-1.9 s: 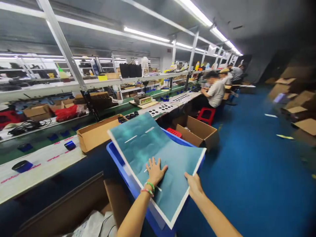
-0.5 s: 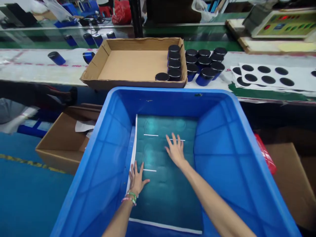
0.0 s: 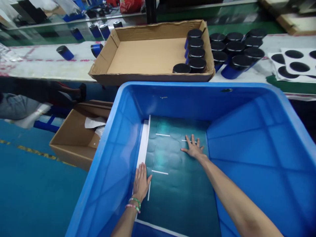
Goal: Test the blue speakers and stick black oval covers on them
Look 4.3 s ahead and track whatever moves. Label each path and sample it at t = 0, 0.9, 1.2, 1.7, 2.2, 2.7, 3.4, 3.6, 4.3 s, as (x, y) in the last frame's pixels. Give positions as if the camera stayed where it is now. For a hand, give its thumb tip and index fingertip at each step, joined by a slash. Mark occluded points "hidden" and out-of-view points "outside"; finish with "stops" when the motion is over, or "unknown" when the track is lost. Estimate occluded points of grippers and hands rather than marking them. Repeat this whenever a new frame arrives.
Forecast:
left hand: (147, 175)/(145, 166) (167, 146)/(164, 140) (156, 119)/(154, 116) (152, 141)/(152, 137) (168, 135)/(171, 128) (166, 127)/(166, 124) (174, 135)/(176, 129) (167, 134)/(167, 128) (156, 136)/(152, 129)
right hand: (184, 147)/(187, 139) (181, 139)/(183, 133) (179, 145)/(180, 139) (181, 129)/(182, 125) (184, 127)/(186, 123) (183, 127)/(184, 123) (175, 131)/(177, 126) (183, 133)/(185, 127) (180, 146)/(182, 139)

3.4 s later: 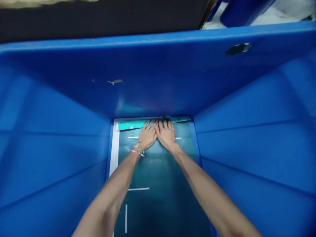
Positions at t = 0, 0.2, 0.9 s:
left hand: (156, 134)/(158, 126) (147, 134)/(147, 125) (132, 139)/(125, 131)
right hand: (157, 129)/(159, 122) (167, 129)/(169, 121) (164, 148)/(167, 138)

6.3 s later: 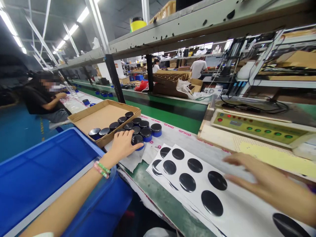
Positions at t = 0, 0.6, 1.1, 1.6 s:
blue speaker with black oval top: (138, 142) (140, 141) (181, 140) (181, 137)
left hand: (140, 143)/(134, 133) (146, 143)/(141, 135) (184, 143)/(180, 132) (168, 133)/(166, 130)

